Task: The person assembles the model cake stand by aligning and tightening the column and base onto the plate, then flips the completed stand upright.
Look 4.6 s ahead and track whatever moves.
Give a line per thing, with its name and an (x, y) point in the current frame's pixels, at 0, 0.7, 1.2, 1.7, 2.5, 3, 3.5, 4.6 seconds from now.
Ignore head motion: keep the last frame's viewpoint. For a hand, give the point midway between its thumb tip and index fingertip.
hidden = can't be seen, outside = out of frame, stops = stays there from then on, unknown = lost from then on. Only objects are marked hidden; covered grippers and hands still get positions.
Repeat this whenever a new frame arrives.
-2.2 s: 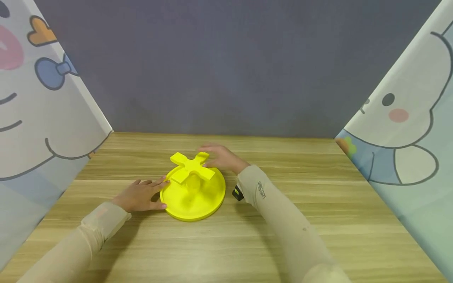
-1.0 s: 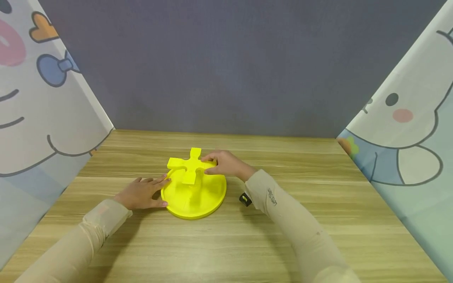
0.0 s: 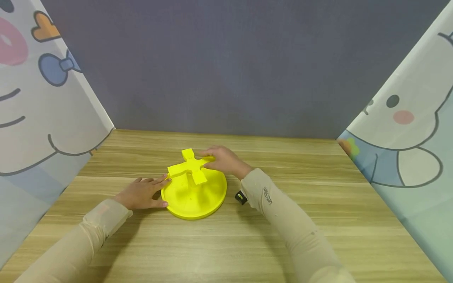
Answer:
right hand: (198, 163) (200, 166) (202, 171) (199, 178) (199, 180) (202, 167) (203, 175) (197, 163)

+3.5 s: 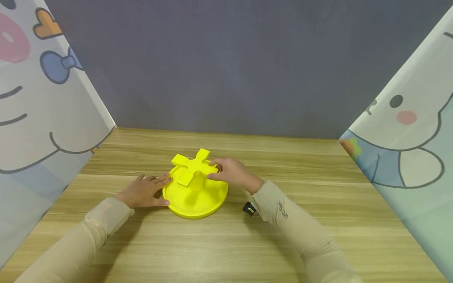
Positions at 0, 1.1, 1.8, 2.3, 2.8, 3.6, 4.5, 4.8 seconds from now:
right hand: (205, 174) (199, 162) (199, 162) (221, 156) (227, 174) (223, 182) stops

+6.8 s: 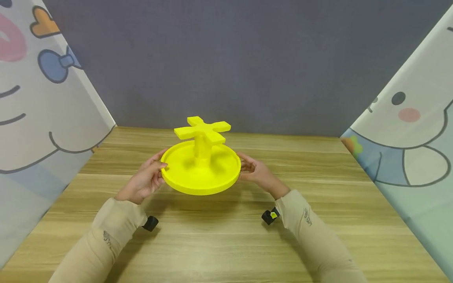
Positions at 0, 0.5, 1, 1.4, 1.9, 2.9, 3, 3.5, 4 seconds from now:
yellow cross-shaped base with stem: (203, 130) (201, 127) (200, 126) (211, 125) (213, 120) hidden hidden hidden (203, 186)
round yellow cake stand plate: (201, 167) (202, 166) (199, 165) (208, 157) (210, 150) (208, 151) (208, 152) (206, 153) (202, 155)
left hand: (167, 157) (168, 158) (165, 159) (167, 156) (168, 148) (169, 144) (169, 142) (168, 141) (166, 143)
right hand: (235, 165) (237, 163) (235, 165) (241, 163) (244, 158) (241, 149) (240, 149) (240, 146) (237, 150)

